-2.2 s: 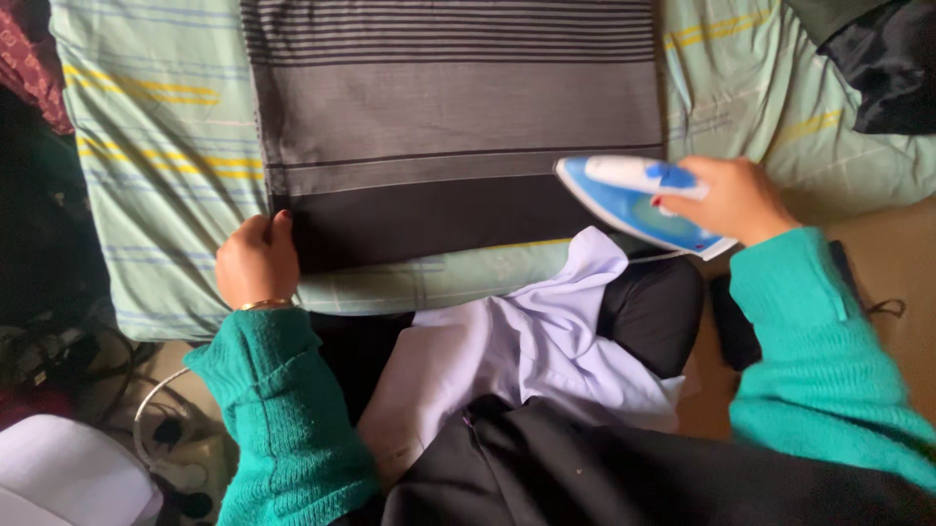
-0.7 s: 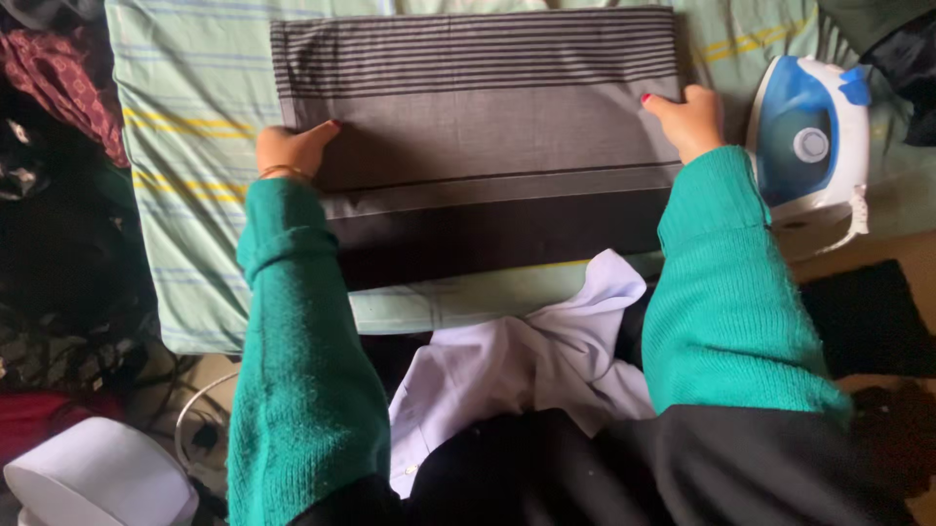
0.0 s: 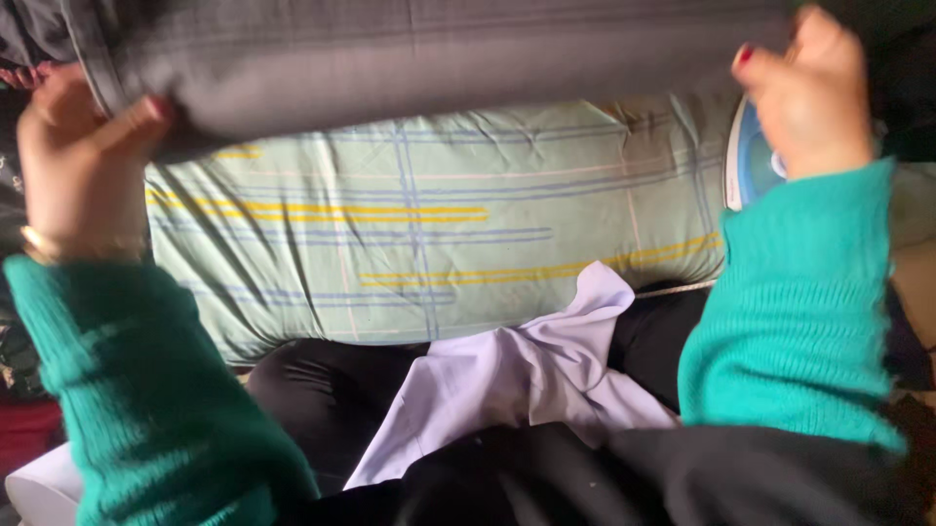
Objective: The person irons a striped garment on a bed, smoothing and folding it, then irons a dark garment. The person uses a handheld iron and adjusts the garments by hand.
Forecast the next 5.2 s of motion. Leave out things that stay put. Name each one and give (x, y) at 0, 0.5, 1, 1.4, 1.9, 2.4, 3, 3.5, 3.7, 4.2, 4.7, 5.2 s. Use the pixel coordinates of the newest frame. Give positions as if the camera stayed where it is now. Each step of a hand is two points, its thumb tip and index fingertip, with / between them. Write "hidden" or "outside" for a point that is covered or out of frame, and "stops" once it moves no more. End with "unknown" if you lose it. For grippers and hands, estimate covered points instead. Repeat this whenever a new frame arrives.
blue and white iron: (755, 158) (755, 158) (755, 158) (755, 158) (755, 158) (755, 158) (755, 158) (758, 124) (744, 127) (236, 245) (70, 287) (2, 340)
grey and black striped garment: (446, 61) (434, 204) (430, 201) (432, 192) (431, 187) (433, 190) (429, 189) (430, 200) (353, 202) stops
left hand: (141, 119)/(108, 94) (273, 250)/(258, 268) (255, 231)/(248, 249) (244, 236)/(230, 235) (264, 192)/(254, 176) (273, 208)/(247, 214) (268, 233)/(250, 242) (274, 235)/(260, 239) (275, 244)/(256, 246) (245, 250)/(247, 251) (206, 261)/(210, 259) (206, 260)/(211, 257)
right hand: (750, 66)/(771, 52) (628, 176)/(644, 190) (624, 143)/(634, 148) (648, 137)/(649, 133) (619, 114)/(618, 114) (623, 125)/(631, 136) (625, 144)/(633, 160) (782, 103)/(829, 77) (775, 89)/(780, 101) (451, 163)/(462, 145) (295, 209)/(279, 168) (335, 246)/(316, 208)

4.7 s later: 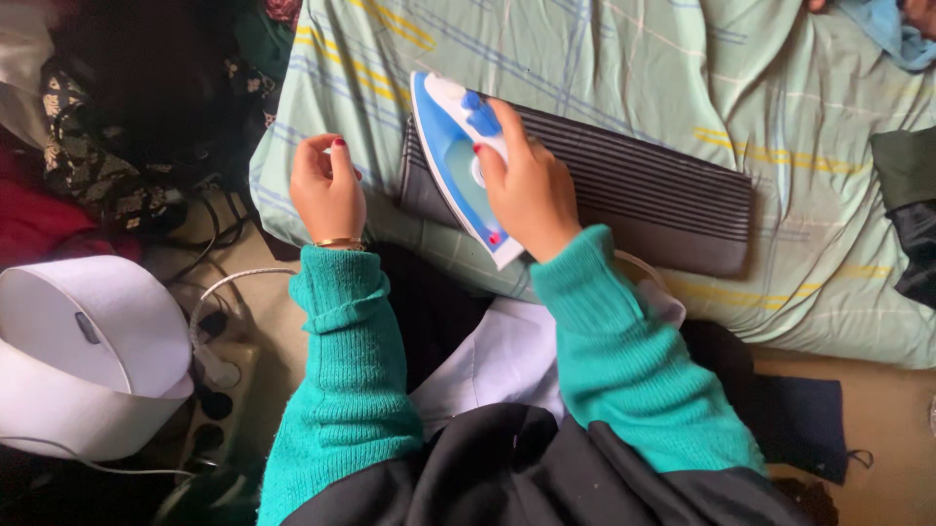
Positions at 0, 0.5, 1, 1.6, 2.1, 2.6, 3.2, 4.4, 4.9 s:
blue and white iron: (468, 165) (488, 209) (434, 189) (455, 187) (518, 195) (527, 171) (585, 180) (708, 234) (745, 243)
grey and black striped garment: (588, 190) (588, 190) (588, 190) (588, 190) (589, 174) (609, 178) (600, 189) (607, 200) (605, 202)
left hand: (336, 141)/(337, 141) (335, 140)/(337, 139) (317, 139)/(320, 134) (318, 141)/(319, 135) (414, 170)/(396, 176) stops
right hand: (486, 148)/(494, 102) (509, 204)/(511, 159) (443, 183)/(443, 138) (472, 203)/(479, 155) (532, 190)/(545, 144) (535, 167)/(553, 121) (590, 171)/(618, 132) (717, 226)/(746, 198) (756, 234)/(786, 209)

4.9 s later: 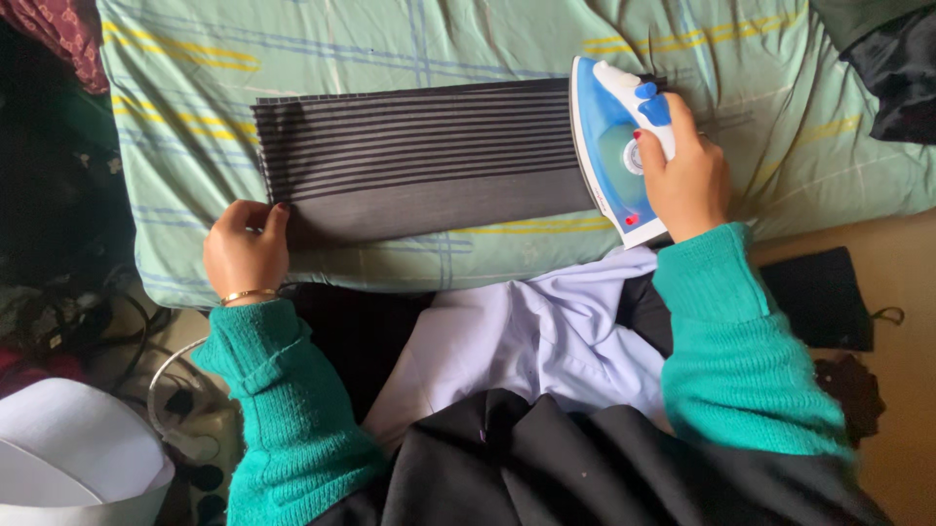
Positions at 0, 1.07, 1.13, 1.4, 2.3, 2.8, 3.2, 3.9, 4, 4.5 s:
blue and white iron: (623, 148) (743, 150) (745, 151) (755, 155) stops
grey and black striped garment: (468, 161) (471, 164) (472, 162) (467, 163) (563, 143) (472, 189) (470, 191) (572, 153) (571, 161) (560, 170)
left hand: (280, 205)/(269, 215) (280, 214)/(265, 219) (282, 212)/(262, 217) (301, 198)/(284, 209) (588, 193)/(558, 111) (368, 270)/(327, 192) (352, 282)/(317, 207) (686, 160)/(667, 73) (621, 157)/(620, 80) (502, 141)/(460, 141)
right hand: (641, 131)/(660, 93) (771, 128)/(794, 110) (772, 126)/(801, 107) (576, 171)/(628, 113) (477, 266)/(500, 237) (491, 127)/(465, 106) (489, 162)/(475, 122) (499, 256)/(501, 249) (501, 250)/(499, 249) (563, 239)/(570, 229)

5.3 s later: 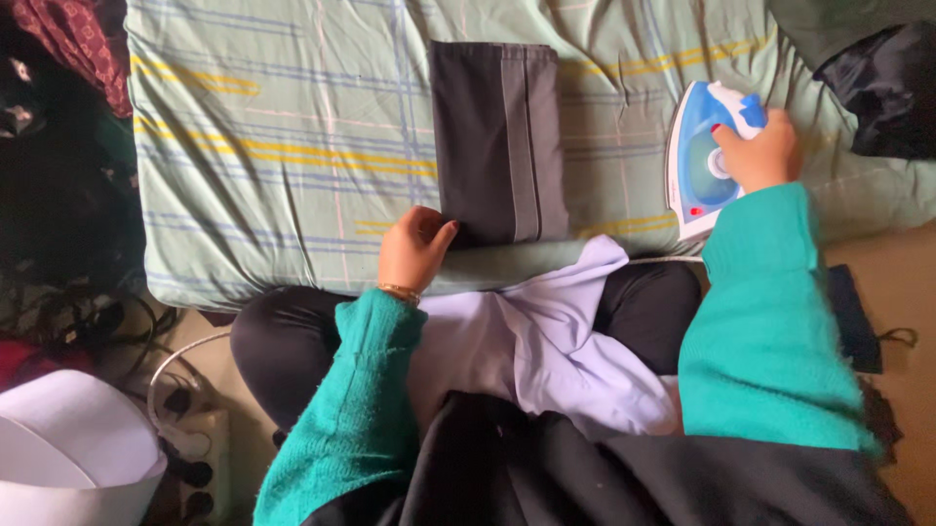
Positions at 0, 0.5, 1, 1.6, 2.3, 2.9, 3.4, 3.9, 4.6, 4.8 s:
blue and white iron: (714, 158) (519, 200) (481, 214) (480, 212) (473, 160) (468, 127) (475, 91) (498, 78) (529, 61) (562, 74)
grey and black striped garment: (499, 143) (484, 127) (484, 127) (484, 127) (484, 127) (484, 161) (485, 152) (486, 151) (481, 143) (481, 140)
left hand: (451, 222)/(435, 219) (314, 195)/(313, 190) (314, 194)/(315, 190) (319, 195)/(320, 191) (330, 193)/(329, 187) (445, 229)/(442, 220) (444, 235)/(444, 227) stops
right hand: (717, 130)/(755, 117) (550, 213)/(568, 176) (491, 237)/(520, 200) (495, 231)/(523, 191) (489, 174)/(523, 135) (484, 134)/(520, 99) (492, 93)/(524, 53) unknown

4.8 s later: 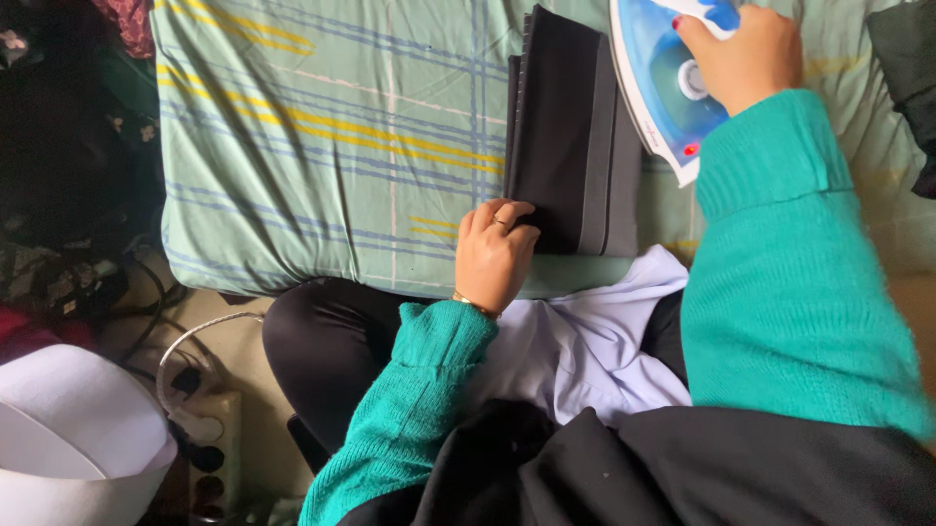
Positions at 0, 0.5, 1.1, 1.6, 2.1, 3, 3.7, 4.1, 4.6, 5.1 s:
blue and white iron: (676, 76) (864, 121) (795, 151) (736, 149) stops
grey and black striped garment: (573, 139) (583, 159) (583, 159) (583, 159) (580, 162) (582, 321) (621, 388) (725, 464) (728, 505) (733, 510)
left hand: (531, 238)/(535, 233) (504, 224)/(507, 206) (479, 226)/(482, 211) (480, 236)/(478, 214) (459, 237)/(457, 216) (480, 320)/(465, 325) (539, 394)/(542, 338) (695, 467)/(710, 418) (729, 416)/(733, 393) (676, 389)/(682, 370)
right hand: (689, 30)/(725, 27) (897, 142)/(920, 135) (756, 198)/(789, 190) (625, 197)/(662, 177) (576, 174)/(587, 167) (598, 331)/(572, 319) (594, 347)/(566, 338) (690, 473)/(679, 459) (706, 504)/(683, 491) (710, 510)/(691, 498)

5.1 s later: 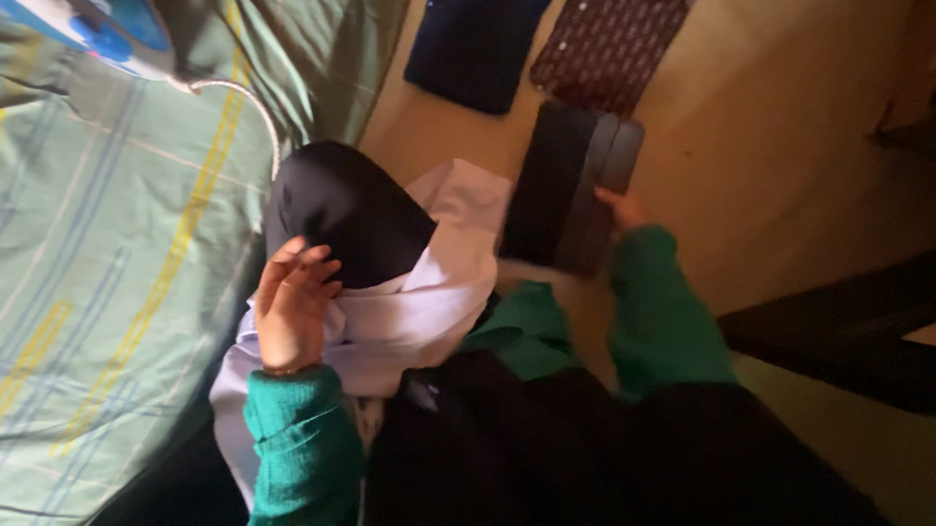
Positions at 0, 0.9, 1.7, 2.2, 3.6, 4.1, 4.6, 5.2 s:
grey and black striped garment: (570, 190) hidden hidden hidden (437, 252) stops
dark collared shirt: hidden hidden outside outside (44, 366) outside outside outside
left hand: (299, 272)/(299, 244) (151, 479)/(142, 457) outside outside (120, 482)/(55, 504) outside outside (4, 490)/(11, 506)
right hand: (596, 188)/(590, 190) (158, 325)/(120, 312) outside/(9, 525) outside (152, 284)/(156, 258) outside unknown

